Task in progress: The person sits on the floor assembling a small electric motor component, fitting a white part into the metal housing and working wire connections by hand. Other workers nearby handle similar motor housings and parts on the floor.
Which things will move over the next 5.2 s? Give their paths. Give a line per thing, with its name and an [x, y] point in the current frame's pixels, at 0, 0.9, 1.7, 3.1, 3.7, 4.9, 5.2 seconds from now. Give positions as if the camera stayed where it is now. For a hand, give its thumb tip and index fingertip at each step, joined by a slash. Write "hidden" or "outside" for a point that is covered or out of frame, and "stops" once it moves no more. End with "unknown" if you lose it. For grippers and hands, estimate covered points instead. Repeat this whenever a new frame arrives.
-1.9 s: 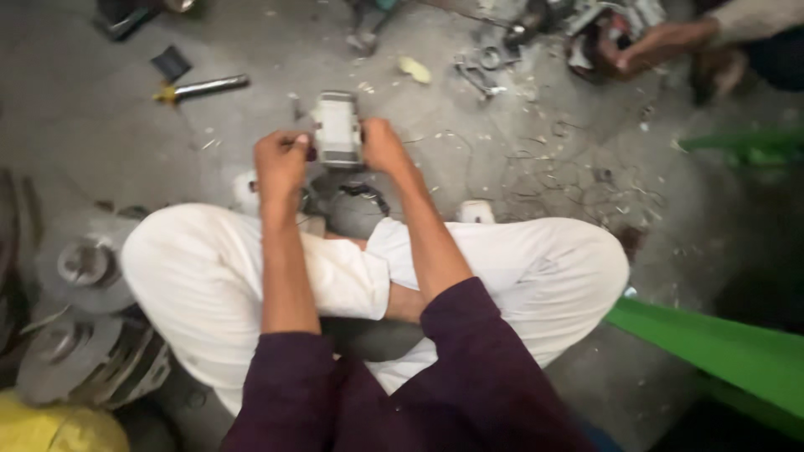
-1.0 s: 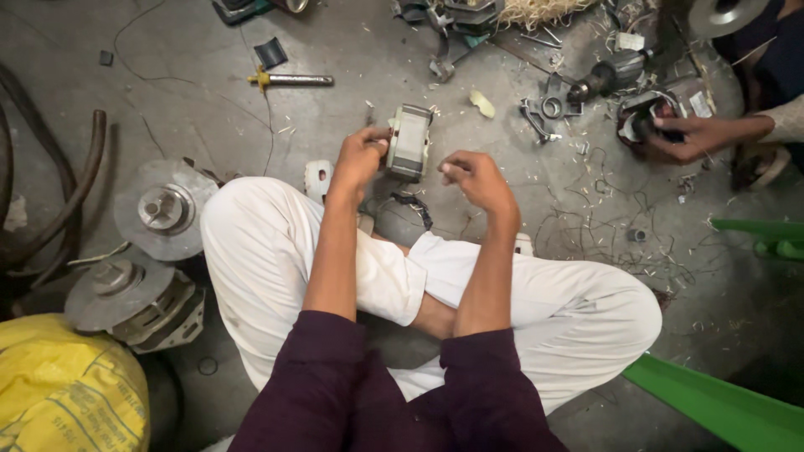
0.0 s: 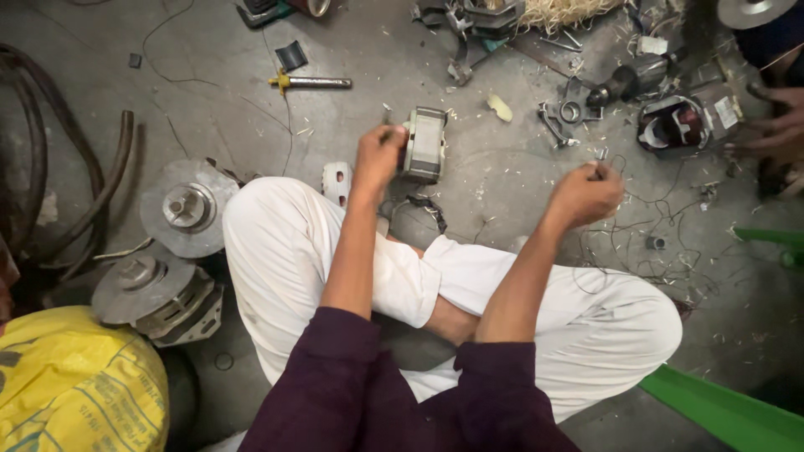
left hand: [399, 128]/[401, 126] [403, 137]/[410, 142] [400, 140]/[398, 143] [401, 138]/[404, 137] [401, 136]/[400, 139] [409, 123]/[418, 124] [413, 117]/[412, 100]
right hand: [572, 160]/[600, 149] [443, 165]/[438, 155] [438, 166]/[428, 158] [447, 168]/[448, 158] [442, 169]/[440, 169] [448, 150]/[452, 148] [447, 149]/[450, 142]

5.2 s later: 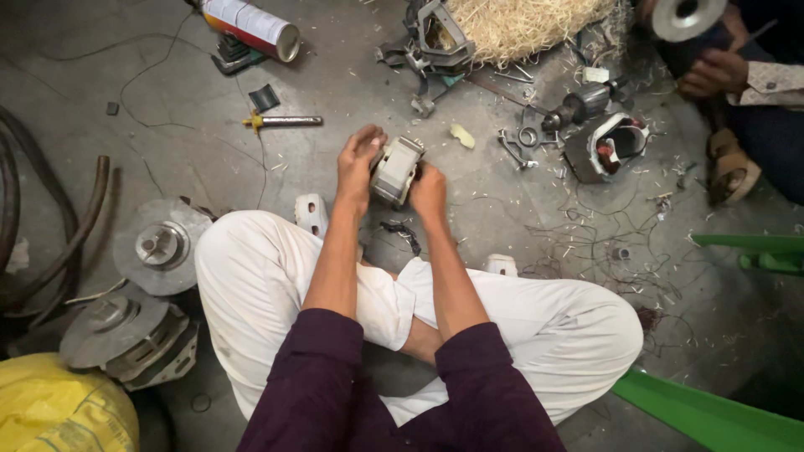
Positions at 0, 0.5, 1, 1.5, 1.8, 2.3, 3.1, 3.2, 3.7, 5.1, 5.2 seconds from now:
left hand: [377, 142]/[376, 128] [389, 132]/[381, 121] [382, 129]/[380, 135] [383, 139]/[384, 126] [387, 137]/[389, 131] [388, 142]/[390, 145] [368, 168]/[369, 165] [369, 170]/[369, 165] [368, 162]/[365, 158] [370, 154]/[374, 152] [371, 156]/[374, 154]
right hand: [412, 171]/[415, 165] [418, 171]/[421, 173] [406, 171]/[409, 160] [406, 170]/[409, 164] [409, 170]/[413, 165] [485, 189]/[495, 192] [420, 197]/[419, 198] [423, 195]/[419, 196] [412, 197]/[406, 192] [424, 175]/[430, 152] [413, 181]/[411, 163]

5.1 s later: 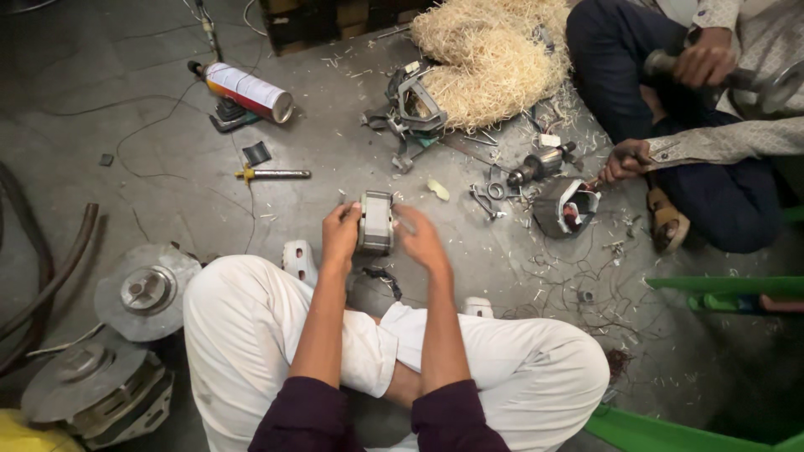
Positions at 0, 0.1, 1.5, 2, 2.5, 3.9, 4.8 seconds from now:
left hand: [356, 205]/[359, 204] [357, 206]/[359, 205] [352, 215]/[353, 209] [346, 203]/[350, 202] [357, 209]/[354, 204] [345, 219]/[340, 213] [333, 217]/[330, 206]
right hand: [405, 225]/[410, 204] [394, 230]/[393, 214] [382, 230]/[381, 226] [446, 215]/[449, 213] [395, 222]/[395, 210] [395, 242]/[389, 238] [385, 219]/[378, 214]

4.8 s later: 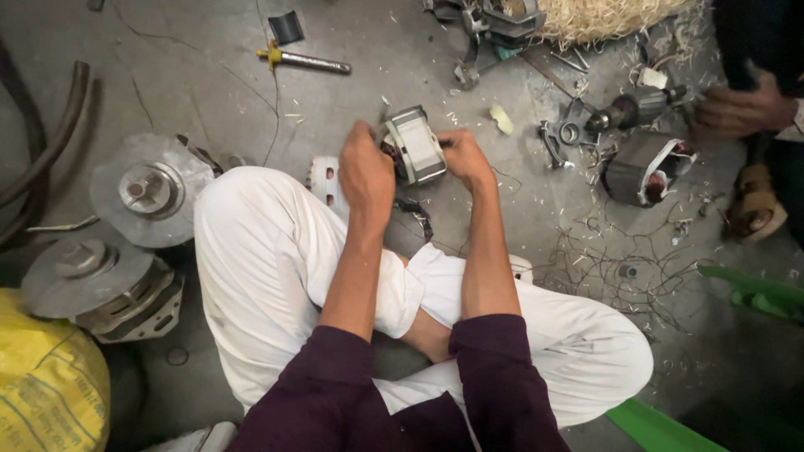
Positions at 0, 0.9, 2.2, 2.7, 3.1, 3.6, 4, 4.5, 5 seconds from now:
grey metal motor stator with white insert: [416, 146] [406, 146] [416, 133] [409, 129] [411, 128] [410, 130] stops
left hand: [371, 148]/[370, 133] [407, 144]/[395, 119] [388, 135]/[389, 130] [378, 123]/[373, 116] [388, 106]/[391, 98] [385, 118]/[391, 115] [385, 139]/[387, 133] [384, 131]/[381, 130] [379, 144]/[371, 135]
right hand: [430, 155]/[423, 148] [437, 172]/[431, 166] [427, 164]/[420, 157] [432, 158]/[426, 155] [463, 123]/[463, 120] [506, 137]/[526, 111] [433, 162]/[431, 155] [427, 164]/[427, 160] [432, 165]/[429, 164]

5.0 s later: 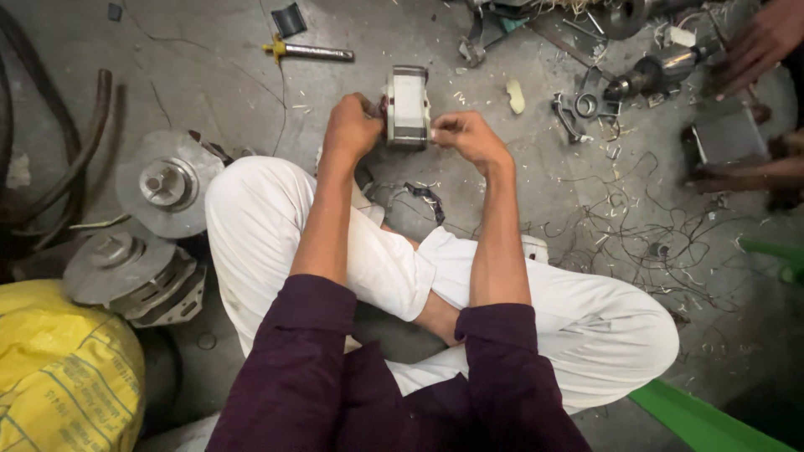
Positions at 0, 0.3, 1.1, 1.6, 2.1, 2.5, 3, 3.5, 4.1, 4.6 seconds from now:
left hand: [381, 120]/[373, 112] [367, 96]/[360, 102] [381, 104]/[376, 91] [386, 116]/[386, 116] [381, 116]/[378, 111] [371, 101]/[365, 100] [391, 130]/[395, 134] [371, 116]/[368, 107] [381, 85]/[384, 82] [383, 95]/[386, 96]
right hand: [434, 138]/[432, 137] [433, 111]/[434, 109] [450, 114]/[459, 82] [433, 122]/[433, 116] [435, 133]/[432, 120] [434, 133]/[430, 126] [437, 118]/[431, 118] [428, 138]/[423, 139] [493, 90]/[493, 86] [438, 98]/[444, 73]

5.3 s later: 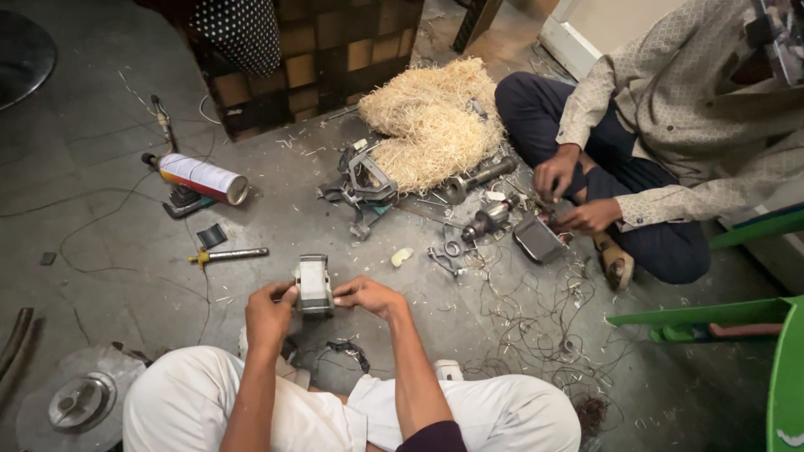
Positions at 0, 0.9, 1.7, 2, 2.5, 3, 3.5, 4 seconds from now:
left hand: [292, 289]/[289, 283] [295, 286]/[298, 288] [292, 300]/[285, 291] [281, 275]/[276, 280] [295, 267]/[296, 271] [293, 262]/[294, 264] [299, 268]/[302, 262] [296, 275]/[297, 269]
right hand: [335, 302]/[326, 300] [339, 302]/[334, 295] [342, 307]/[341, 309] [352, 275]/[354, 274] [344, 276]/[344, 273] [335, 282]/[336, 276] [335, 284]/[336, 278] [415, 281]/[423, 278]

